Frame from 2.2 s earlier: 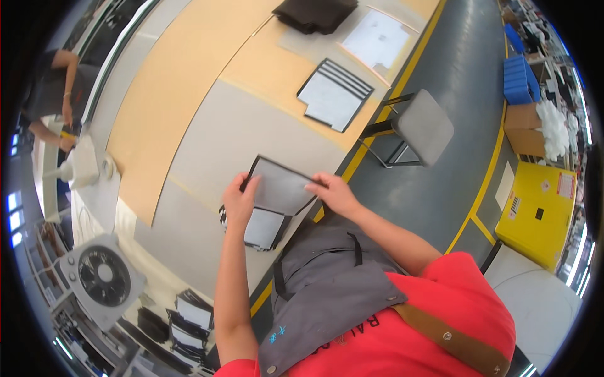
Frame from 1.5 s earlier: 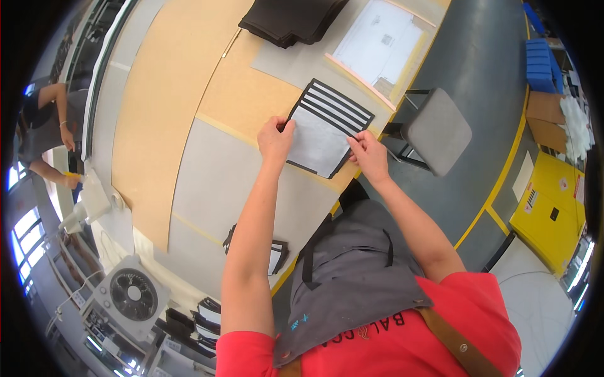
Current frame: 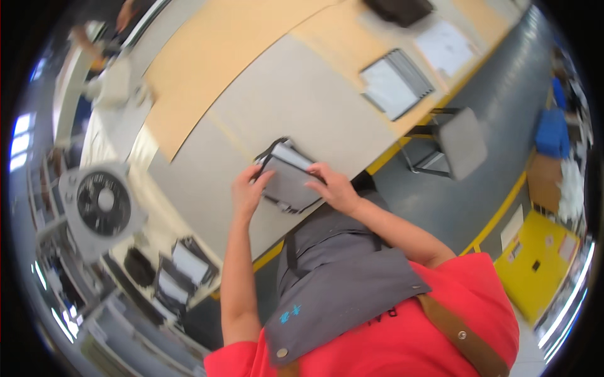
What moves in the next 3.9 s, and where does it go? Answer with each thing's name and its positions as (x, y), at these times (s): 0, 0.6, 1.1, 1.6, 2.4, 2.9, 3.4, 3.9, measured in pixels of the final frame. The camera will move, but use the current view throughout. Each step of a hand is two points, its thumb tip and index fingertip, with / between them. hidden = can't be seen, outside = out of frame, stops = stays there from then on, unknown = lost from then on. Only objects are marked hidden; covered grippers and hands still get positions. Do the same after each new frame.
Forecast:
black-edged grey fabric panel: (290, 185) (376, 100) (378, 104) (382, 94) (382, 94) (382, 94) (382, 94) hidden
black-edged grey fabric panel: hidden (305, 187) (305, 187) (305, 187) (286, 177) (348, 129) (375, 104) (376, 101)
left hand: (270, 171)/(265, 166) (363, 76)/(354, 79) (366, 77)/(356, 80) (299, 99)/(290, 95) (253, 187)/(246, 181) (328, 110)/(321, 111) (358, 79)/(350, 82) (350, 75)/(339, 71)
right hand: (311, 182)/(314, 172) (405, 106)/(404, 112) (406, 106)/(407, 113) (387, 112)/(393, 113) (305, 169)/(309, 163) (375, 134)/(374, 134) (401, 111)/(402, 117) (401, 107)/(410, 109)

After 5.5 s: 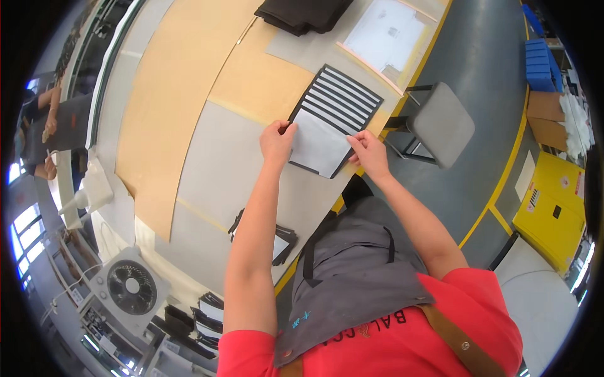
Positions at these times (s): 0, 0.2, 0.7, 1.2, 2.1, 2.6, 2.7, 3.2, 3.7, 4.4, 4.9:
black-edged grey fabric panel: (319, 142) (320, 142) (323, 129) (323, 129) (323, 129) hidden hidden hidden hidden hidden hidden
black-edged grey fabric panel: (278, 245) (278, 245) (278, 245) (257, 240) (309, 154) (318, 148) (317, 148) (319, 134) stops
black-edged grey fabric panel: hidden hidden hidden hidden (280, 245) (280, 245) (280, 245) (280, 245) (259, 239) (292, 188) (310, 153)
left hand: (294, 125)/(289, 126) (295, 125)/(288, 128) (233, 168)/(228, 166) (233, 263)/(231, 260) (285, 139)/(279, 142) (293, 130)/(285, 134) (294, 130)/(285, 134) (215, 224)/(211, 221) (233, 260)/(229, 257) (266, 174)/(262, 173) (287, 133)/(281, 136)
right hand: (349, 138)/(354, 143) (350, 137)/(355, 144) (318, 176)/(325, 168) (276, 224)/(274, 213) (345, 153)/(346, 156) (349, 147)/(354, 152) (348, 146)/(354, 151) (288, 222)/(291, 218) (279, 227)/(278, 220) (323, 182)/(324, 179) (341, 152)/(346, 156)

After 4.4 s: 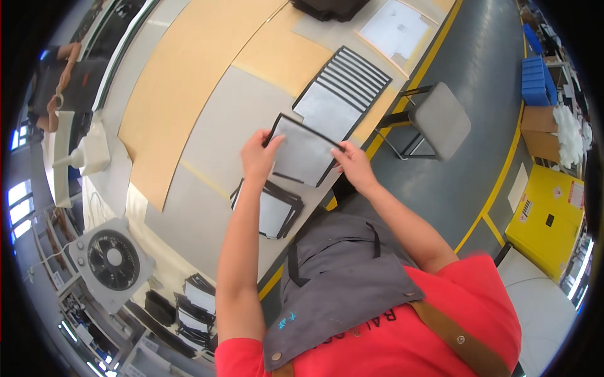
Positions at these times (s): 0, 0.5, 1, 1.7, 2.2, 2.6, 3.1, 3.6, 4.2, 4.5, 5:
black-edged grey fabric panel: (304, 152) (322, 124) (326, 116) (326, 116) (326, 116) (326, 116) (326, 116) hidden hidden hidden hidden
black-edged grey fabric panel: (271, 213) (271, 213) (271, 213) (248, 232) (242, 240) (288, 167) (322, 126) (323, 124) (322, 119) stops
black-edged grey fabric panel: hidden hidden hidden hidden hidden (263, 239) (263, 239) (263, 239) (263, 239) (248, 233) (244, 245)
left hand: (279, 136)/(274, 137) (301, 105)/(294, 109) (250, 151)/(238, 148) (244, 216)/(231, 207) (226, 226)/(223, 221) (263, 147)/(260, 146) (301, 106)/(297, 109) (296, 112)/(287, 108) (220, 222)/(217, 219) (219, 245)/(217, 242) (231, 233)/(222, 227)
right hand: (333, 150)/(333, 150) (351, 126)/(355, 132) (333, 154)/(338, 147) (275, 220)/(271, 208) (258, 226)/(252, 209) (317, 163)/(319, 164) (350, 129)/(353, 135) (361, 125)/(366, 126) (278, 207)/(280, 201) (268, 221)/(267, 211) (262, 233)/(263, 228)

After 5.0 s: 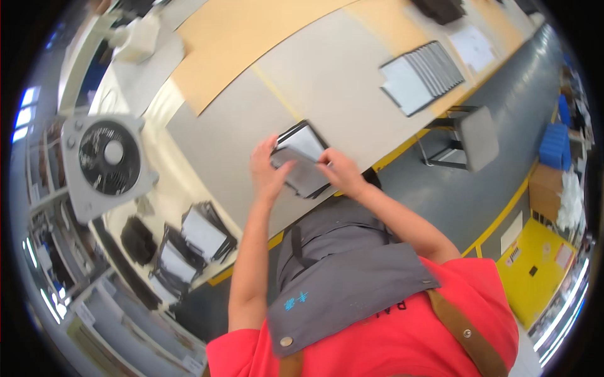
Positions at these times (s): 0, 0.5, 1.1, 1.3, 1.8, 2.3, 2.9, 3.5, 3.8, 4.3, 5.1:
black-edged grey fabric panel: (302, 171) (388, 103) (399, 95) (403, 96) (402, 88) (402, 88) (402, 88) hidden hidden hidden hidden
black-edged grey fabric panel: hidden (323, 174) (323, 174) (323, 174) (323, 174) (308, 158) (319, 154) (391, 96) (390, 98) (395, 90) (395, 90)
black-edged grey fabric panel: hidden hidden hidden hidden hidden hidden (306, 183) (306, 183) (306, 183) (306, 183) (299, 170)
left hand: (287, 155)/(279, 146) (373, 78)/(365, 78) (382, 72)/(375, 71) (404, 70)/(395, 57) (526, 337)/(536, 322) outside (307, 140)/(302, 135) (378, 71)/(370, 73) (377, 74)/(368, 74) (328, 74)/(319, 71) (284, 162)/(280, 150)
right hand: (320, 167)/(324, 162) (411, 116)/(409, 121) (420, 105)/(421, 113) (422, 104)/(427, 108) (354, 156)/(354, 151) (330, 157)/(335, 149) (343, 167)/(344, 165) (416, 108)/(414, 114) (414, 108)/(414, 115) (387, 124)/(390, 122) (318, 173)/(319, 167)

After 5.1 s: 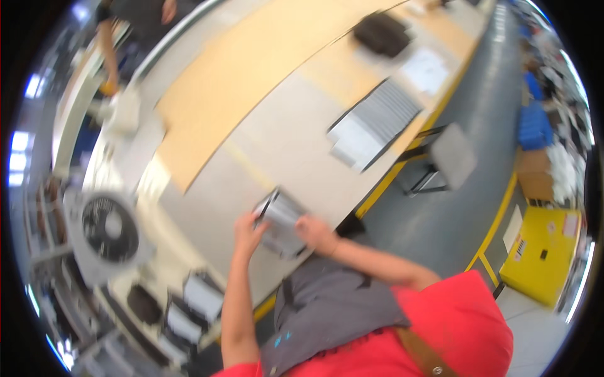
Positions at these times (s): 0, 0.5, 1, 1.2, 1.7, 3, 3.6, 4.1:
black-edged grey fabric panel: (282, 229) (324, 173) (348, 160) (348, 161) (352, 145) (352, 145) (352, 145) hidden
black-edged grey fabric panel: hidden (300, 230) (300, 230) (300, 230) hidden (285, 228) (346, 154) (350, 152)
left hand: (266, 225)/(262, 214) (313, 147)/(306, 147) (339, 129)/(332, 130) (338, 130)/(331, 130) (365, 115)/(385, 130) (266, 215)/(258, 201) (329, 133)/(322, 135) (334, 130)/(327, 132)
right hand: (298, 231)/(298, 226) (354, 176)/(353, 176) (377, 155)/(378, 162) (378, 154)/(379, 161) (358, 168)/(361, 165) (294, 221)/(297, 212) (367, 159)/(367, 163) (372, 158)/(375, 164)

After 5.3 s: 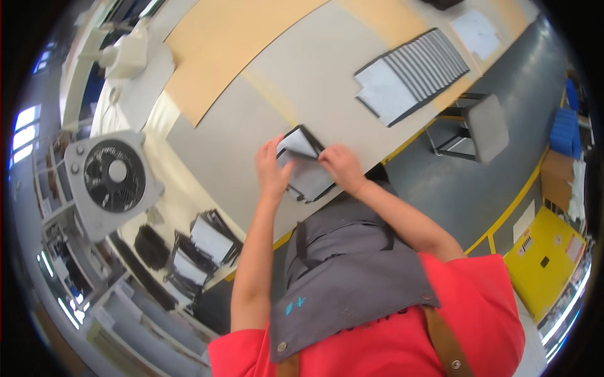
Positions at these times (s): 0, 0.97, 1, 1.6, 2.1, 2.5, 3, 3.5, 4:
black-edged grey fabric panel: (306, 175) (375, 104) (375, 103) (379, 94) (379, 94) (379, 94) (379, 94) hidden hidden
black-edged grey fabric panel: hidden (315, 176) (315, 176) (315, 176) (298, 164) (299, 164) (368, 107) (371, 107) (371, 101)
left hand: (288, 155)/(283, 143) (361, 74)/(352, 76) (361, 74)/(352, 76) (331, 75)/(318, 71) (265, 167)/(261, 163) (278, 149)/(269, 137) (352, 81)/(343, 82) (356, 80)/(348, 80) (330, 84)/(322, 78)
right hand: (321, 164)/(323, 158) (402, 111)/(401, 118) (402, 111)/(401, 117) (407, 105)/(415, 110) (319, 166)/(324, 157) (314, 176)/(317, 169) (395, 118)/(394, 122) (398, 113)/(400, 121) (398, 110)/(409, 113)

